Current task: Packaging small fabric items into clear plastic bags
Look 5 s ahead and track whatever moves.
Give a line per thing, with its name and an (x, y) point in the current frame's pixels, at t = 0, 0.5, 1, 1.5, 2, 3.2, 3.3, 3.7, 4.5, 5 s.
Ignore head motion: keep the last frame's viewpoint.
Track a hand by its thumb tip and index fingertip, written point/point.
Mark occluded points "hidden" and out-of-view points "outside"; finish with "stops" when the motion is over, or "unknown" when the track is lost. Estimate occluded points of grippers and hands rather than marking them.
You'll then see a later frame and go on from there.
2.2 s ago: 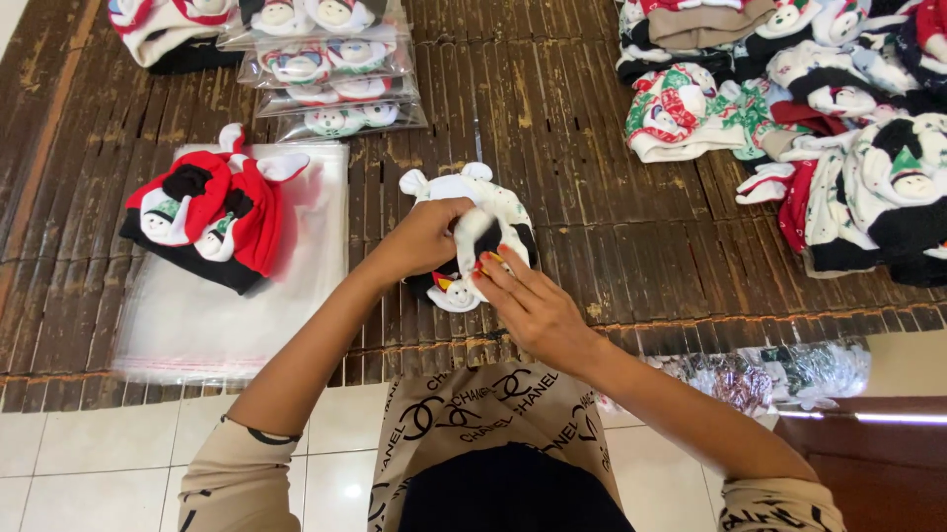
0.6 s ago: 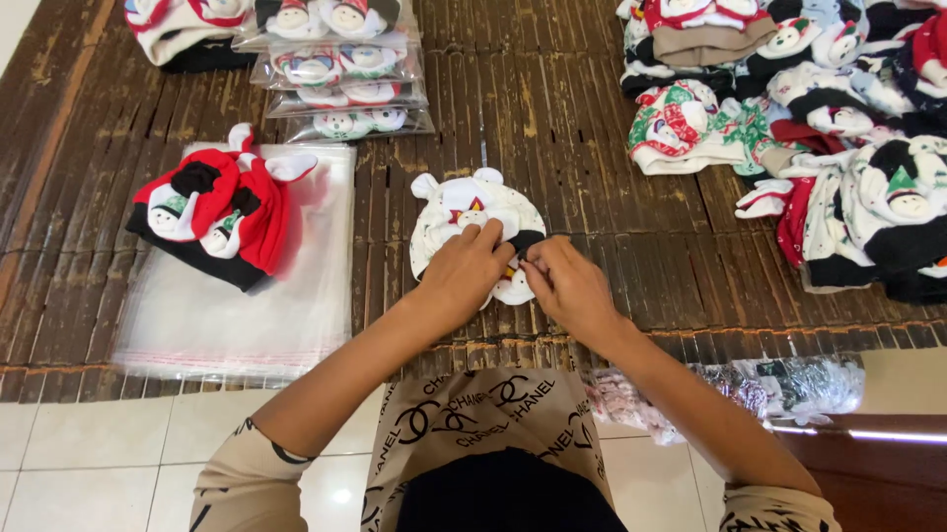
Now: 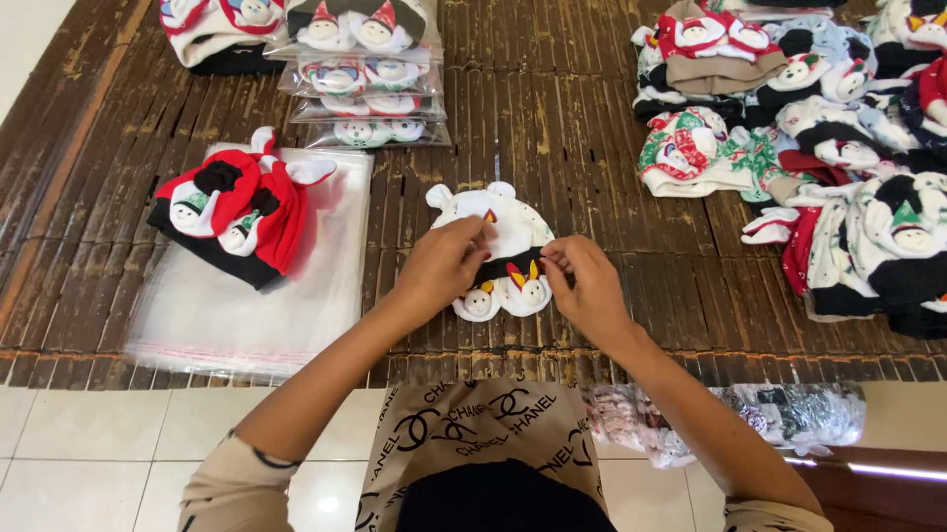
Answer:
white baby hat with black brim: (496, 233) (484, 230) (484, 232) (477, 236) (477, 236) (477, 236) (477, 236) (491, 224) (526, 223) (586, 241)
white bootie with yellow-eared face: (527, 290) (525, 292) (523, 295) (523, 295) (523, 295) (523, 295) (523, 295) (523, 295) (562, 274) (633, 281)
white bootie with yellow-eared face: (476, 300) (478, 300) (482, 299) (476, 298) (476, 296) (487, 300) (487, 300) (487, 300) (502, 290) (585, 302)
clear plastic bag: hidden hidden hidden hidden hidden (372, 255) (416, 266) (489, 181) (474, 175) (479, 186)
left hand: (480, 258)/(487, 242) (448, 297)/(467, 285) (463, 282)/(470, 278) (455, 290)/(457, 277) (352, 265)/(336, 261) (319, 210)/(312, 208) (335, 202)/(326, 191) (505, 266)/(505, 250) (475, 207)/(488, 185) (553, 241)/(550, 236)
right hand: (544, 261)/(544, 254) (495, 285)/(493, 280) (502, 283)/(504, 272) (505, 278)/(500, 260) (503, 277)/(498, 275) (405, 208)/(402, 210) (475, 184)/(467, 194) (554, 193)/(551, 206) (544, 240)/(560, 211) (608, 237)/(621, 201)

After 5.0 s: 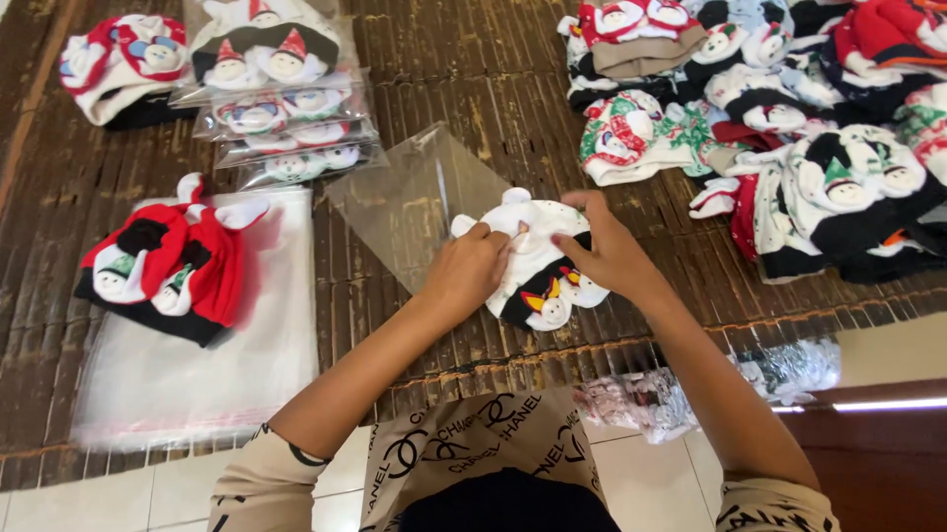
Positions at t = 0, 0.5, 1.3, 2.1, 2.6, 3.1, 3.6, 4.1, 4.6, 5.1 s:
white baby hat with black brim: (530, 251) (519, 260) (603, 232) (517, 274) (498, 288) (500, 261) (512, 267) (495, 263) (459, 225) (438, 208)
white bootie with yellow-eared face: (583, 285) (574, 298) (665, 292) (567, 319) (555, 312) (545, 306) (571, 312) (552, 306) (518, 273) (484, 241)
white bootie with yellow-eared face: (546, 307) (538, 316) (621, 318) (532, 342) (541, 335) (511, 334) (540, 343) (525, 334) (488, 296) (452, 258)
clear plastic bag: (422, 207) (422, 207) (425, 221) (410, 215) (422, 204) (424, 211) (446, 229) (452, 226) (438, 195) (442, 198)
left hand: (504, 251)/(501, 246) (492, 251)/(503, 248) (485, 259)/(487, 251) (481, 252)/(480, 247) (486, 217)/(494, 197) (510, 248)/(521, 214) (536, 291)/(547, 238) (517, 307)/(537, 269) (491, 283)/(517, 255) (459, 298)/(454, 241)
right hand: (557, 239)/(564, 201) (516, 268)/(540, 222) (629, 234)/(638, 197) (528, 284)/(534, 245) (544, 291)/(495, 273) (510, 260)/(522, 234) (552, 273)/(573, 223) (532, 352)/(525, 314) (496, 306)/(493, 282) (510, 288)/(514, 276)

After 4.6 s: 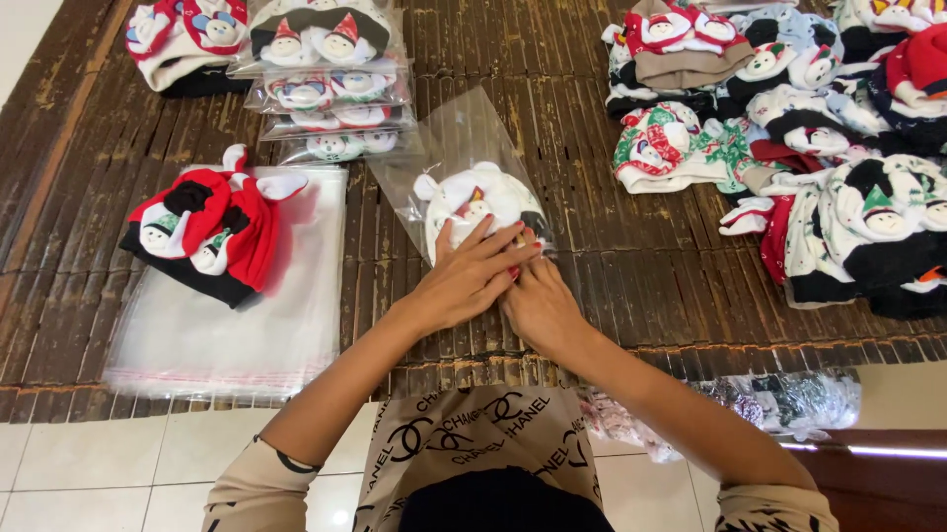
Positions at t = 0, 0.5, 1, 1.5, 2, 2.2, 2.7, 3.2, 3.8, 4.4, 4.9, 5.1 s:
white baby hat with black brim: (479, 214) (462, 194) (475, 215) (498, 247) (487, 214) (489, 197) (482, 193) (484, 185) (486, 183) (502, 175) (497, 201) (497, 200)
white bootie with yellow-eared face: (532, 264) (503, 230) (517, 263) (539, 303) (530, 257) (526, 239) (521, 234) (519, 228) (521, 228) (541, 203) (530, 246) (530, 245)
white bootie with yellow-eared face: (501, 284) (469, 245) (482, 274) hidden hidden hidden (481, 241) (478, 235) (479, 233) (492, 207) (485, 249) (486, 247)
clear plastic bag: (462, 185) (462, 188) (469, 208) (496, 246) (487, 220) (481, 208) (484, 219) (492, 222) (495, 219) (508, 190) (499, 213) (498, 214)
left hand: (505, 273)/(533, 248) (472, 285)/(472, 229) (469, 286)/(484, 247) (502, 310)/(515, 268) (494, 296)/(512, 263) (488, 286)/(506, 250) (490, 287)/(512, 252) (494, 343)/(506, 268) (435, 260)/(405, 217) (427, 230)/(426, 190) (433, 228)/(402, 221) (452, 226)/(436, 228)
right hand: (506, 299)/(505, 276) (522, 282)/(526, 271) (532, 283)/(515, 239) (493, 377)/(499, 326) (499, 293)/(475, 246) (484, 273)/(462, 224) (498, 295)/(503, 249) (501, 331)/(501, 278) (566, 240)/(568, 243) (593, 218)/(590, 217) (573, 218)/(576, 237) (558, 224)/(559, 239)

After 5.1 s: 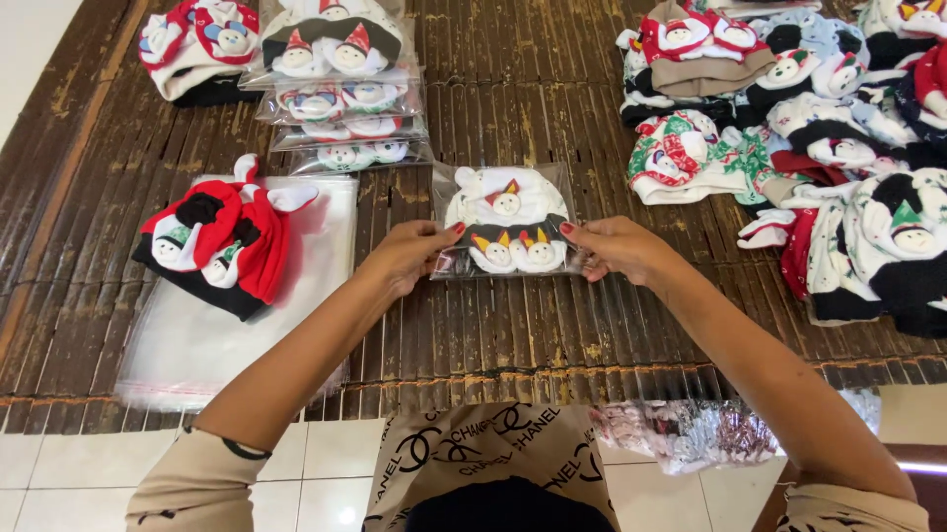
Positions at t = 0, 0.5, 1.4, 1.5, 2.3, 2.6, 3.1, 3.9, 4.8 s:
white baby hat with black brim: (506, 205) (531, 154) (474, 101) stops
white bootie with yellow-eared face: (539, 251) (563, 215) (502, 136) stops
white bootie with yellow-eared face: (494, 253) (517, 218) (461, 137) stops
clear plastic bag: (506, 220) (530, 168) (476, 111) stops
red and green patterned baby hat: (692, 161) (692, 161) (692, 161) (692, 161) (549, 268) (509, 281) (491, 280) (495, 285) (492, 268)
red and green patterned bootie: hidden hidden hidden hidden (551, 238) (524, 261) (493, 249) (516, 252) (594, 282)
red and green patterned bootie: hidden hidden hidden hidden (508, 281) (470, 324) (453, 310) stops
left hand: (461, 231)/(445, 232) (494, 203)/(469, 162) (491, 190)/(485, 159) (486, 204)/(483, 176) (511, 245)/(515, 242) (491, 295)/(479, 248) (451, 262)/(418, 215) (498, 279)/(500, 214) (481, 292)/(491, 282)
right hand: (568, 230)/(570, 245) (587, 218)/(605, 185) (551, 140)/(565, 103) (581, 183)/(605, 123) (522, 345)/(514, 291) (546, 286)/(542, 276) (537, 241)/(540, 239) (549, 256)/(526, 225) (615, 295)/(609, 278)

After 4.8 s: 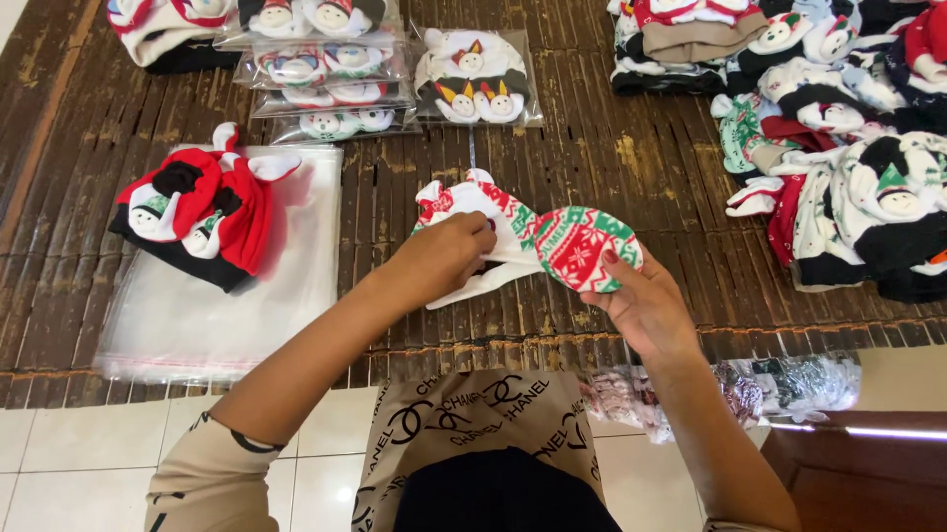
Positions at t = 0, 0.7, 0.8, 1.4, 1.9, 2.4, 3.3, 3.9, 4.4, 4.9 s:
red and green patterned baby hat: (485, 233) (499, 218) (500, 219) (499, 222) (481, 228) (481, 228) (504, 221) (496, 222) (491, 223) (487, 218)
red and green patterned bootie: (587, 248) (517, 255) (518, 259) (522, 278) (537, 277) (543, 271) (543, 271) (543, 271) (529, 277) (527, 269)
red and green patterned bootie: (450, 263) (450, 263) (450, 263) (450, 263) (450, 263) (469, 244) (475, 282) (483, 285) (489, 287) (478, 285)
left hand: (474, 261)/(484, 250) (503, 223)/(499, 226) (500, 244)/(507, 243) (502, 264)/(530, 244) (459, 237)/(477, 193) (469, 273)/(466, 231) (458, 247)/(460, 244) (474, 272)/(485, 251) (459, 294)/(476, 272) (465, 304)/(467, 305)
right hand: (609, 260)/(603, 244) (505, 282)/(490, 270) (531, 281)/(517, 266) (535, 289)/(523, 273) (556, 257)/(536, 245) (513, 248)/(502, 225) (491, 286)/(475, 274) (484, 276)/(480, 275) (545, 282)/(535, 273) (540, 290)/(536, 266)

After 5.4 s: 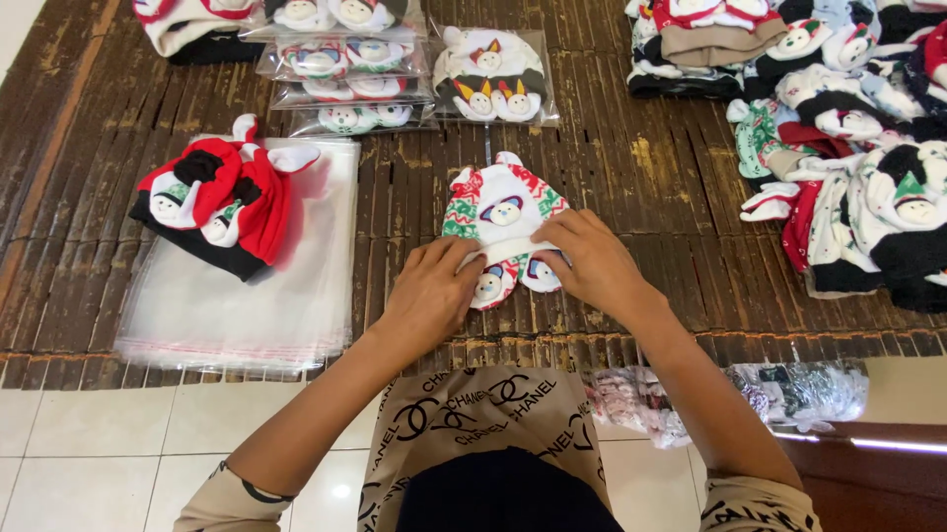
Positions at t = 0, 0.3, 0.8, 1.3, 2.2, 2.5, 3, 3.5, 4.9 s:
red and green patterned baby hat: (505, 213) (505, 215) (502, 219) (502, 219) (502, 219) (502, 219) (502, 219) (502, 219) (525, 213)
clear plastic bag: hidden hidden hidden hidden (412, 270) (451, 261) (503, 249) (505, 263) (501, 174)
red baby hat with black brim: (218, 207) (218, 207) (218, 207) (218, 207) (285, 235) (345, 233) (354, 231) (363, 234) (252, 227)
red bootie with snowman face: (182, 189) (182, 189) (182, 189) (182, 189) (254, 231) (302, 222) (235, 171) (249, 164) (249, 164)
red bootie with snowman face: (232, 211) (232, 211) (232, 211) (232, 211) (311, 231) (366, 229) (276, 188) (366, 244) (253, 240)
left hand: (472, 278)/(482, 259) (452, 284)/(488, 252) (291, 221)/(270, 185) (329, 267)/(319, 264) (393, 258)/(395, 229) (376, 258)/(381, 223) (242, 220)/(258, 202) (334, 239)/(296, 199) (497, 245)/(504, 232)
right hand: (543, 256)/(539, 243) (535, 253)/(539, 246) (559, 275)/(551, 259) (541, 296)/(531, 280) (450, 237)/(430, 219) (501, 221)/(469, 206) (546, 198)/(524, 187) (545, 217)/(522, 205) (616, 157)/(573, 159)

